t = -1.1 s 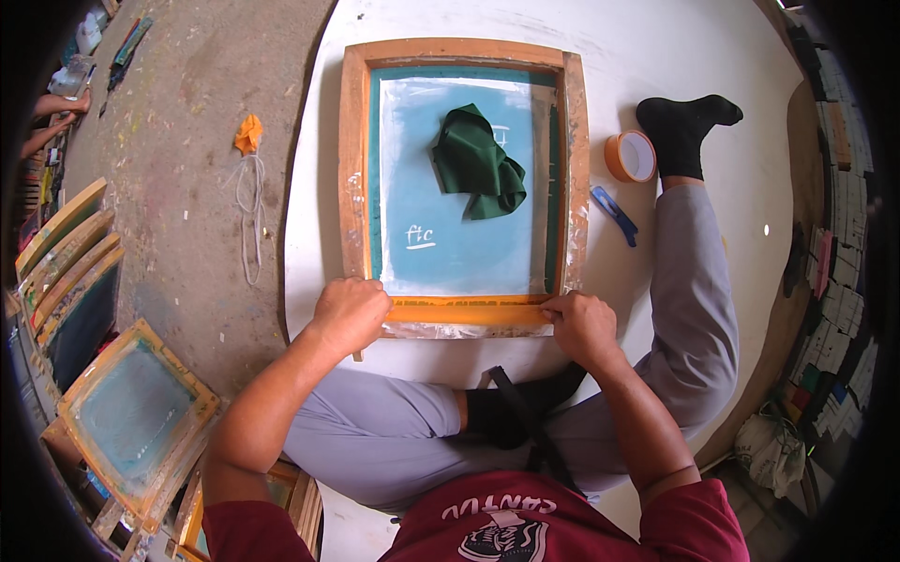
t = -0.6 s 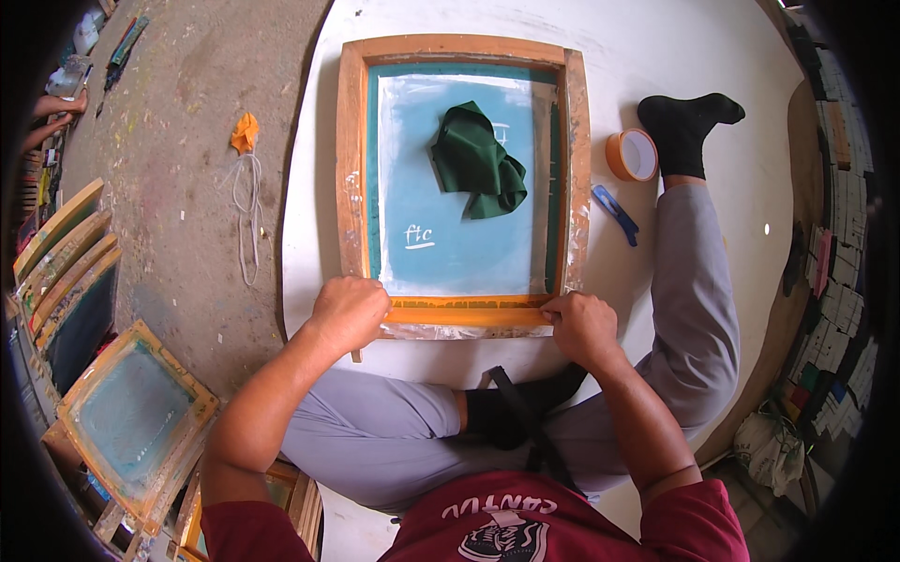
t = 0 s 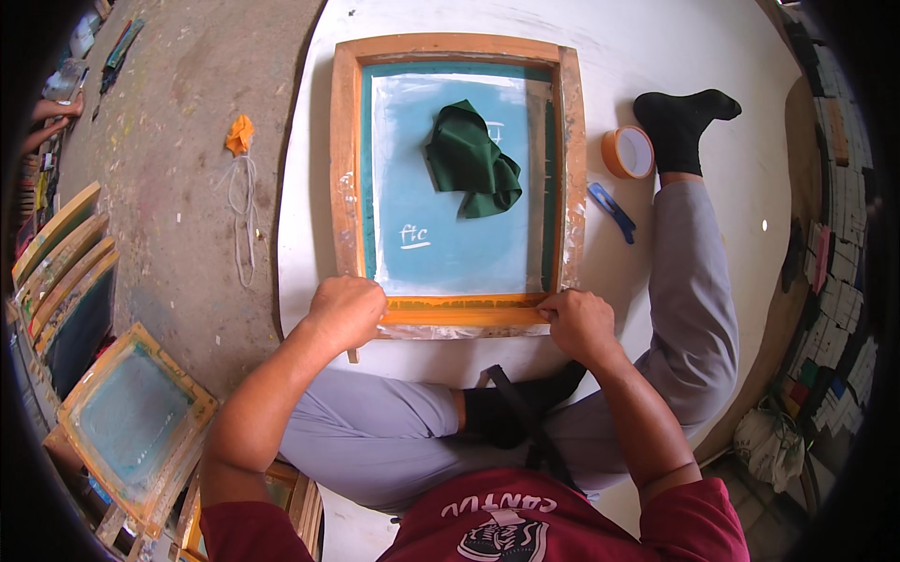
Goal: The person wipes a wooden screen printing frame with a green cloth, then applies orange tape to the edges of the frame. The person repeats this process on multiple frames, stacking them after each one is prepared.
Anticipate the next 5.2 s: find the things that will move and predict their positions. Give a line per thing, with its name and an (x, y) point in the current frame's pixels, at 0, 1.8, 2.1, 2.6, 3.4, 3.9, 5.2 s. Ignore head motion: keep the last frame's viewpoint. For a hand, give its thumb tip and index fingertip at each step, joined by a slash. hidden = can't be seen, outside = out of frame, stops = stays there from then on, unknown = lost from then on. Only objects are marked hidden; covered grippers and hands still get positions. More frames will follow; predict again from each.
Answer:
green cloth: (471, 159) (471, 159) (471, 159) (471, 159) (471, 159) (471, 159) (419, 251)
left hand: (370, 325)/(372, 319) (387, 346)/(384, 318) (384, 343)/(382, 320) (380, 333)/(379, 321) (383, 345)/(374, 311) (411, 344)/(388, 303) (373, 312)/(351, 296)
right hand: (548, 312)/(544, 309) (542, 342)/(547, 302) (546, 331)/(549, 308) (555, 325)/(552, 315) (557, 322)/(551, 312) (537, 325)/(540, 305) (411, 307)/(415, 296)

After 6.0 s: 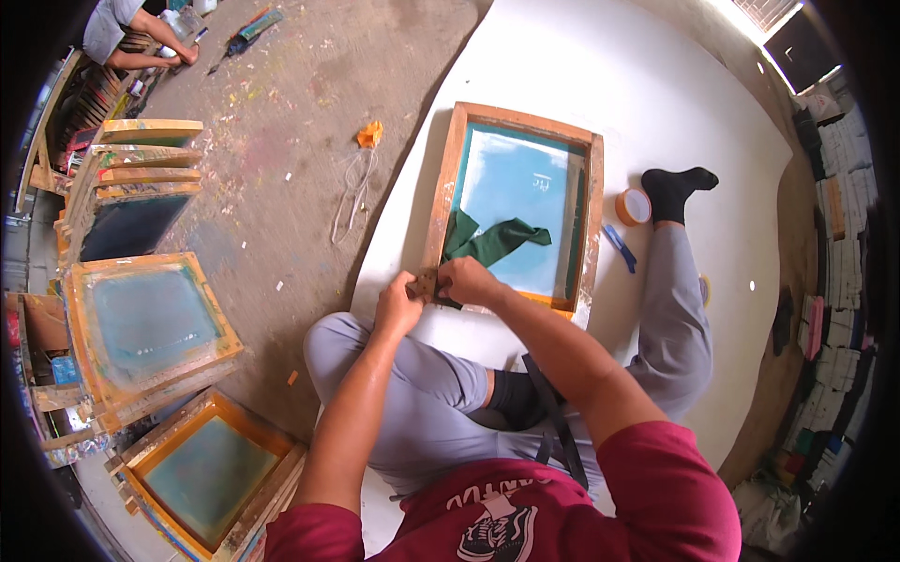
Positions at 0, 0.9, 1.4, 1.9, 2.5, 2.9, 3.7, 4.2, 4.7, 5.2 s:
green cloth: (484, 246) (506, 252) (522, 257) (487, 249) (489, 251) (495, 255) (510, 258) (486, 253) (487, 256) (494, 262)
right hand: (442, 294)/(442, 284) (509, 308)/(513, 299) (534, 314)/(538, 305) (440, 297)/(446, 291) (441, 295)/(446, 288) (499, 306)/(504, 299) (514, 311)/(517, 304) (454, 298)/(464, 296) (444, 291)/(447, 292) (481, 304)/(488, 306)

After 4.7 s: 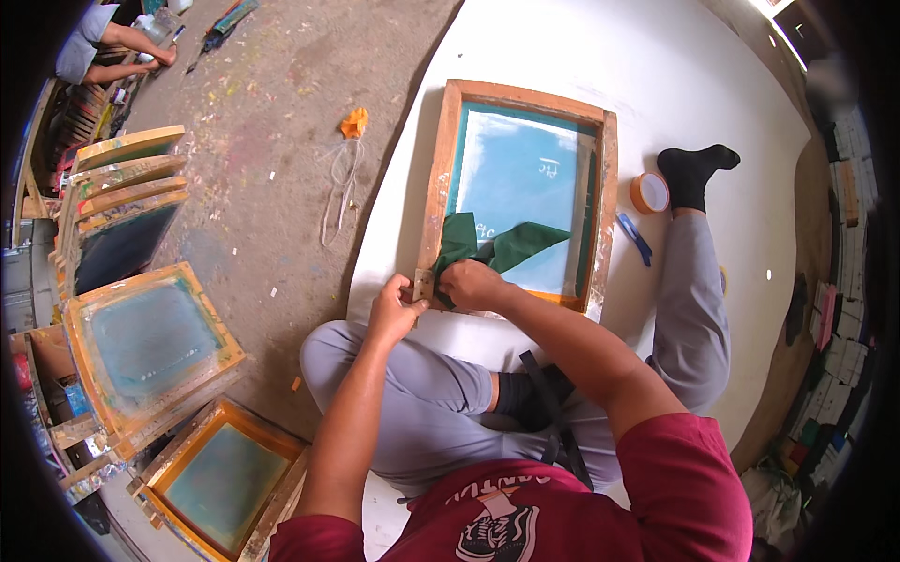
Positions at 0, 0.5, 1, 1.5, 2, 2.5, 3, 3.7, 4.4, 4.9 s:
green cloth: (491, 250) (497, 255) (493, 251) (496, 251) (541, 261) (537, 263) (548, 264) (550, 264) (563, 261) (555, 266)
right hand: (445, 289)/(449, 289) (485, 302)/(493, 303) (441, 300)/(446, 296) (439, 299)/(451, 304) (537, 315)/(567, 322) (554, 321)/(559, 317) (567, 322)/(569, 316) (588, 296)/(586, 291) (585, 301)/(581, 300) (581, 309)/(577, 309)

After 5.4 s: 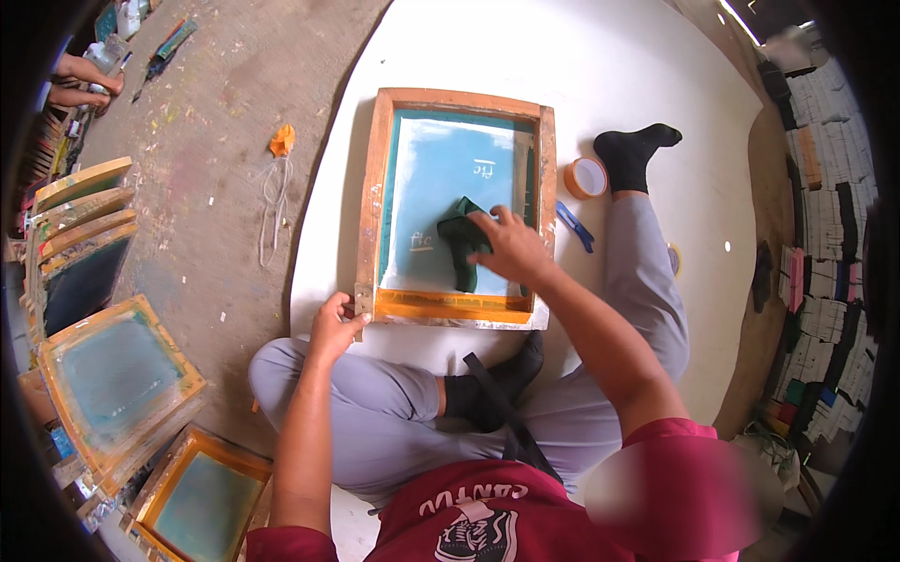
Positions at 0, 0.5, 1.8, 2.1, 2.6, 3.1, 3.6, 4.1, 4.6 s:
wooden screen printing frame with blue mesh: (458, 207) (458, 206) (423, 213) (435, 225) stops
green cloth: (463, 239) (430, 222) (430, 222) (430, 222) (404, 208) (392, 192) (373, 209) (370, 232) (400, 254)
left hand: (367, 315)/(356, 303) (374, 314)/(351, 293) (327, 241)/(309, 225) (326, 248)/(315, 236) (328, 255)/(317, 246) (334, 259)/(322, 250) (335, 255)/(325, 248) (329, 251)/(320, 243) (323, 254)/(313, 243)
right hand: (479, 257)/(478, 220) (523, 233)/(554, 204) (461, 310)/(479, 293) (456, 289)/(467, 263) (448, 180)/(454, 176) (361, 171)/(363, 164) (356, 247)/(356, 245) (381, 262)/(381, 263) (566, 195)/(580, 178)

